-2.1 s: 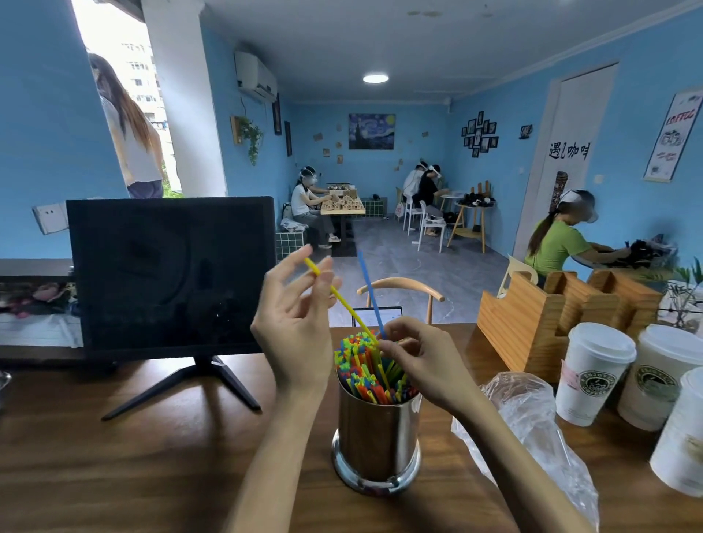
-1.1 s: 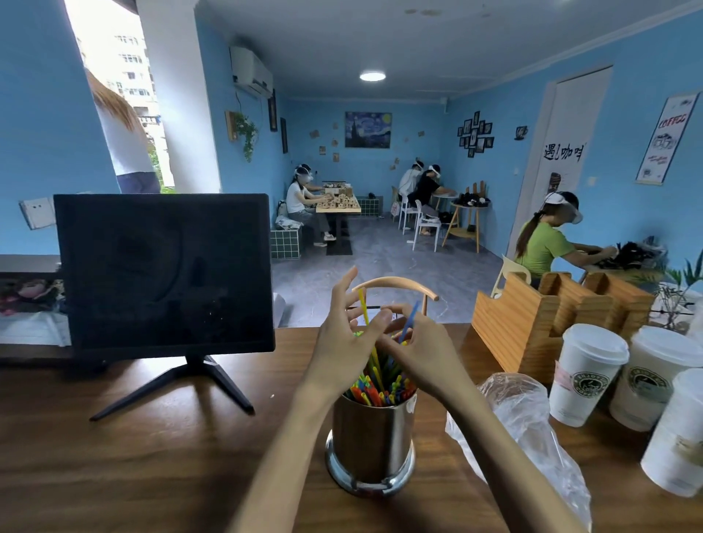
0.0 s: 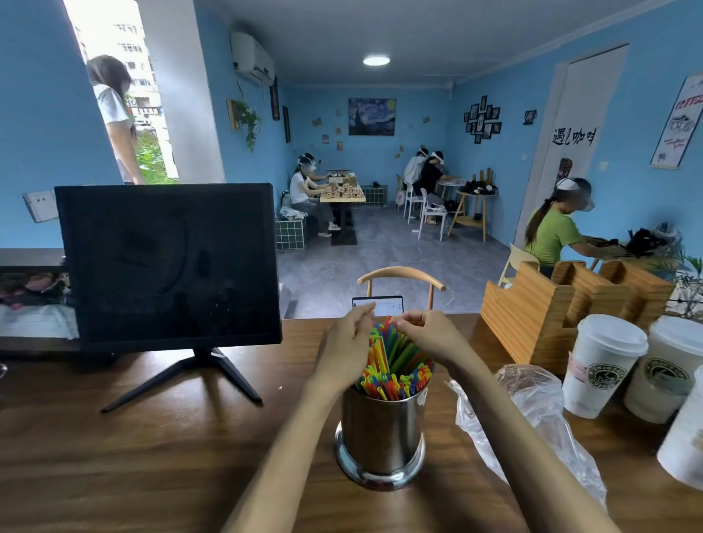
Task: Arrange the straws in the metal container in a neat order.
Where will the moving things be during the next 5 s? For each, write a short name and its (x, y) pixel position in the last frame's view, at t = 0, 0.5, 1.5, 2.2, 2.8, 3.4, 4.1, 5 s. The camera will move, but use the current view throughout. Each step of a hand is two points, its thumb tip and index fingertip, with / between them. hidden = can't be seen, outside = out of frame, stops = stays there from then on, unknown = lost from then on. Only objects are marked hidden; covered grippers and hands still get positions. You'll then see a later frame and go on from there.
red straw: hidden (389, 322) (350, 294) hidden hidden hidden hidden hidden
yellow straw: hidden hidden hidden hidden hidden (388, 277) (369, 297) (406, 284)
left hand: (368, 314)/(377, 303) (371, 321)/(379, 309) (322, 262)/(313, 254) (394, 344)/(395, 339) (394, 339)/(391, 320) (372, 277)/(386, 293) (374, 286)/(353, 241) (377, 292)/(343, 289)
right hand: (394, 316)/(391, 327) (393, 296)/(390, 301) (428, 310)/(417, 304) (410, 328)/(408, 332) (394, 314)/(403, 314) (450, 247)/(458, 260) (422, 319)/(423, 324) (444, 265)/(431, 269)

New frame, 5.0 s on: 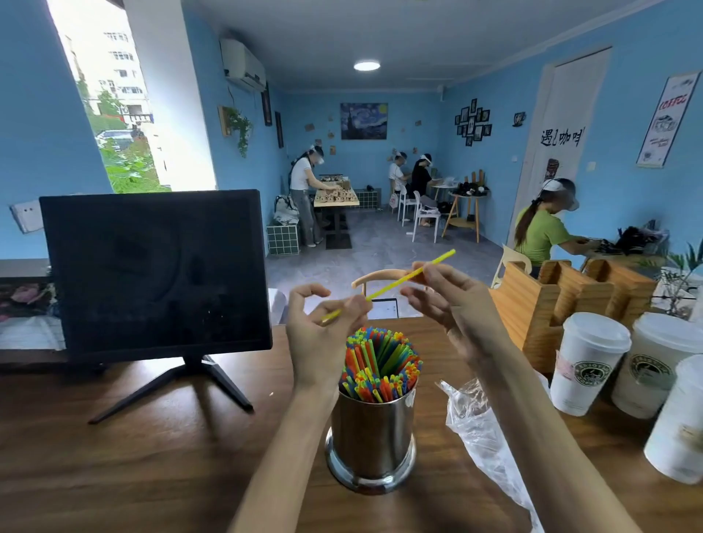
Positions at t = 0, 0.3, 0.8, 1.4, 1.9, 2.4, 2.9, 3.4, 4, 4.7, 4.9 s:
yellow straw: (389, 287) (406, 310) (384, 357) hidden hidden hidden hidden hidden hidden hidden hidden
pair of red and blue straws: hidden hidden hidden hidden hidden (395, 348) (405, 305) (360, 292) (351, 293) (366, 310) (368, 310)
left hand: (361, 296)/(328, 293) (375, 327)/(370, 314) (378, 336)/(384, 327) (377, 336)/(383, 330) (377, 337)/(382, 329) (376, 338)/(382, 329) (389, 338)/(386, 310) (328, 297)/(332, 287) (354, 284)/(329, 232) (370, 286)/(369, 250) (369, 286)/(365, 248)
right hand: (427, 268)/(414, 272) (409, 280)/(422, 234) (405, 338)/(416, 338) (402, 352)/(416, 360) (396, 353)/(405, 357) (395, 323)/(398, 324) (427, 266)/(417, 258) (432, 289)/(425, 282) (363, 352)/(361, 340) (357, 352)/(366, 350) (361, 343)/(369, 346)

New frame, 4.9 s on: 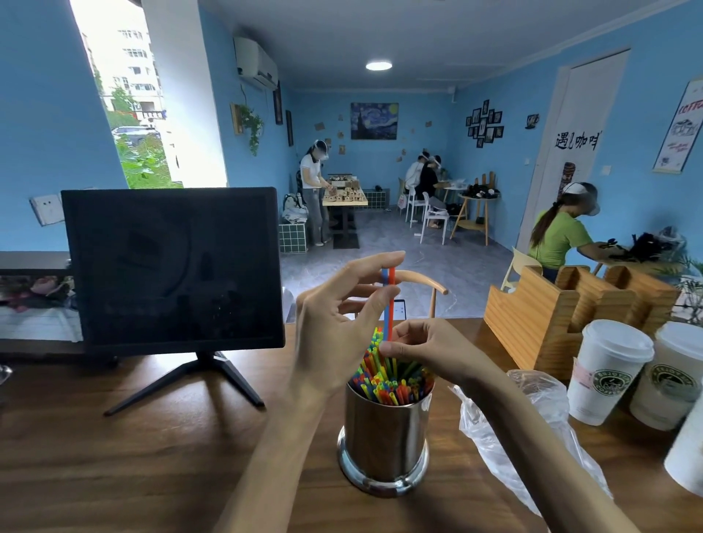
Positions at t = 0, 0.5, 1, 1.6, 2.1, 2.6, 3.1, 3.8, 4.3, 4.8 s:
pair of red and blue straws: (389, 311) (394, 342) hidden hidden hidden hidden hidden hidden hidden hidden
yellow straw: hidden hidden hidden hidden hidden hidden (384, 324) (439, 305) (403, 358) hidden
left hand: (393, 287)/(390, 249) (402, 326)/(407, 300) (410, 342)/(409, 334) (433, 374)/(419, 360) (423, 376)/(413, 367) (406, 347)/(406, 348) (349, 258)/(356, 257) (365, 348)/(372, 344) (367, 392)/(378, 380) (370, 381)/(376, 371)
right hand: (380, 345)/(386, 348) (409, 340)/(405, 330) (418, 378)/(414, 368) (430, 371)/(410, 353) (408, 367)/(409, 357) (409, 366)/(401, 351) (398, 356)/(397, 363) (493, 244)/(500, 245) (393, 331)/(405, 342) (371, 368)/(382, 363)

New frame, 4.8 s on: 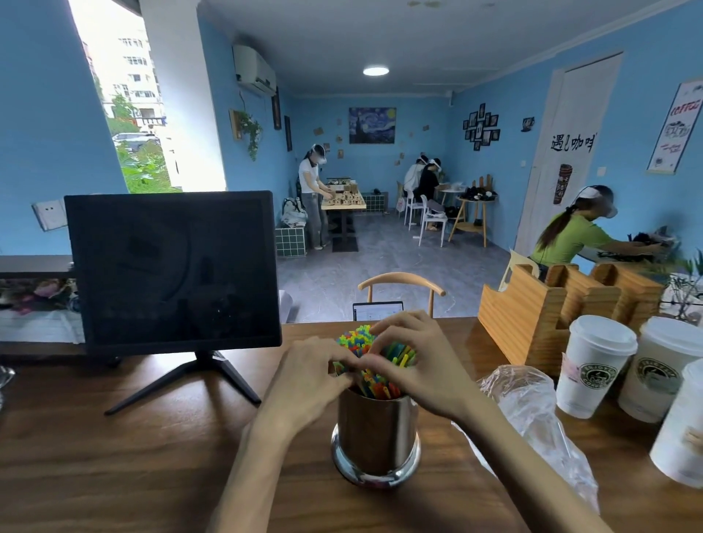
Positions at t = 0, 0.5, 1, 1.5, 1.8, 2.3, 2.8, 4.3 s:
yellow straw: hidden hidden (386, 338) (357, 302) (359, 308) hidden hidden hidden
left hand: (362, 374)/(367, 365) (352, 379)/(365, 352) (355, 366)/(361, 351) (299, 293)/(292, 285) (333, 276)/(323, 273) (380, 347)/(388, 341) (366, 392)/(365, 371) (366, 378)/(369, 365)
right hand: (361, 361)/(372, 356) (350, 386)/(360, 377) (406, 275)/(407, 273) (416, 308)/(419, 304) (389, 350)/(388, 346) (398, 340)/(384, 331) (380, 350)/(376, 348) (377, 355)/(370, 358)

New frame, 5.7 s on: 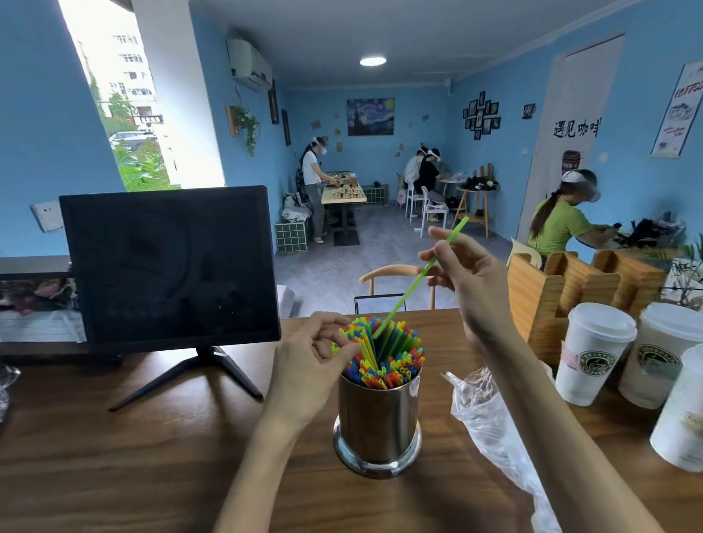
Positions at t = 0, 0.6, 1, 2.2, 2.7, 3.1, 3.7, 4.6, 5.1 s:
pair of green straws: hidden hidden hidden hidden (369, 357) (367, 324) (383, 283) hidden hidden
left hand: (358, 345)/(352, 328) (389, 385)/(385, 373) (385, 379)/(387, 371) (376, 360)/(378, 354) (371, 330)/(368, 335) (347, 263)/(349, 264) (325, 292)/(326, 285) (404, 384)/(400, 368) (400, 360)/(401, 347)
right hand: (438, 246)/(430, 233) (379, 326)/(375, 326) (376, 331)/(374, 333) (375, 335)/(370, 338) (373, 336)/(370, 339) (380, 326)/(367, 326) (429, 270)/(419, 276) (382, 320)/(381, 315) (380, 327)/(378, 327)

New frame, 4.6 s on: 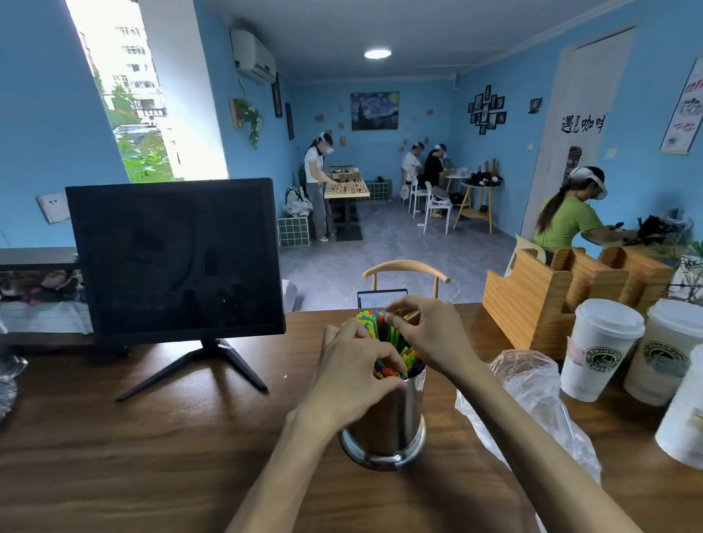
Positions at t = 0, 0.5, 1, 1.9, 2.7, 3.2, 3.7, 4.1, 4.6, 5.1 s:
small bunch of yellow straws: hidden (375, 351) (367, 322) (424, 272) hidden hidden hidden hidden hidden hidden
left hand: (410, 377)/(406, 362) (407, 354)/(408, 341) (345, 277)/(345, 265) (378, 345)/(372, 335) (384, 363)/(383, 353) (366, 337)/(346, 309) (350, 336)/(351, 314) (350, 346)/(355, 329) (352, 350)/(357, 331) (360, 357)/(366, 328)
right hand: (388, 313)/(387, 309) (386, 321)/(384, 320) (391, 307)/(370, 316) (438, 232)/(454, 208) (400, 312)/(400, 305) (402, 327)/(401, 314) (401, 326)/(398, 302) (408, 318)/(393, 307) (378, 343)/(368, 328) (375, 313)/(357, 312)

